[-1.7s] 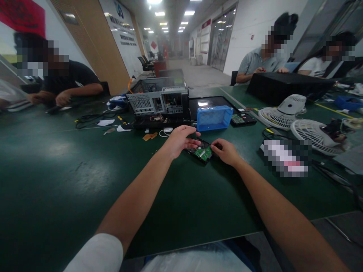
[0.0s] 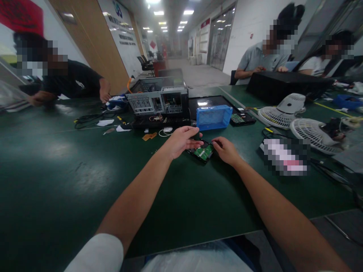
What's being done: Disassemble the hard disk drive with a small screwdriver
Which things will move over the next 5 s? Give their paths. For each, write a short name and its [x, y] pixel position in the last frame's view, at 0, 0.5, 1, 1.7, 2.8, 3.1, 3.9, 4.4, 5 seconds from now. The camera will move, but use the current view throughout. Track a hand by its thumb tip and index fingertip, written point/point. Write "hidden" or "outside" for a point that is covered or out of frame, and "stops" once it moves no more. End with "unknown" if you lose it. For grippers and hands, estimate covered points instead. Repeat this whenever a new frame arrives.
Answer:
small green-handled screwdriver: [196, 138] [189, 137] [191, 135] [191, 138] [193, 136] stops
right hand: [214, 143]/[212, 142] [215, 143]/[217, 145] stops

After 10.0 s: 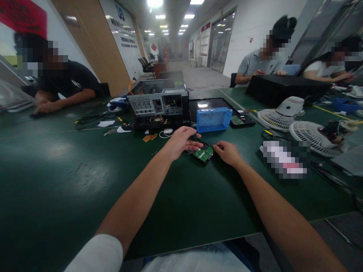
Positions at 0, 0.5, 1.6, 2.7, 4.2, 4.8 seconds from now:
left hand: [197, 130]/[195, 131] [196, 130]/[199, 131] [200, 130]/[201, 130] [201, 132]/[204, 131] [197, 131]/[197, 130] [196, 130]/[196, 130]

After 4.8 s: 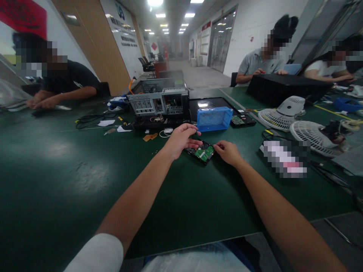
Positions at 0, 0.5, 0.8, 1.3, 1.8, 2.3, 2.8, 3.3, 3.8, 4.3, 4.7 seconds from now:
left hand: [197, 130]/[197, 129] [195, 129]/[198, 130] [195, 128]/[198, 129] [198, 128]/[199, 130] [199, 130]/[201, 133] stops

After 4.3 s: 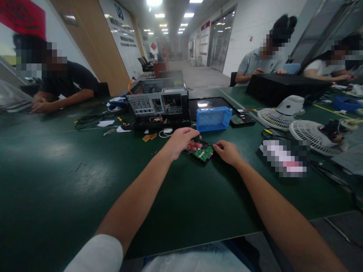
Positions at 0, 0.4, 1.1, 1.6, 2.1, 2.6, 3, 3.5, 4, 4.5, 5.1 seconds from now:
small green-handled screwdriver: [196, 139] [196, 139] [194, 138] [194, 137] [190, 137] [169, 130] [154, 139] hidden hidden hidden hidden
left hand: [201, 132]/[200, 135] [200, 131]/[199, 133] [196, 130]/[200, 132] [197, 130]/[199, 132] [200, 133]/[199, 131] [171, 114]/[171, 120] [169, 130]/[168, 128] [163, 144]/[158, 141] [158, 151]/[157, 145] [164, 143]/[165, 143] [197, 156]/[196, 155]
right hand: [214, 146]/[215, 148] [214, 145]/[215, 148] [214, 145]/[215, 149] [214, 146]/[215, 149] [215, 144]/[216, 151] [213, 144]/[215, 147] [203, 151]/[208, 140] [201, 154]/[207, 143] [201, 153]/[208, 142] [202, 152]/[210, 144] [206, 148]/[212, 144]

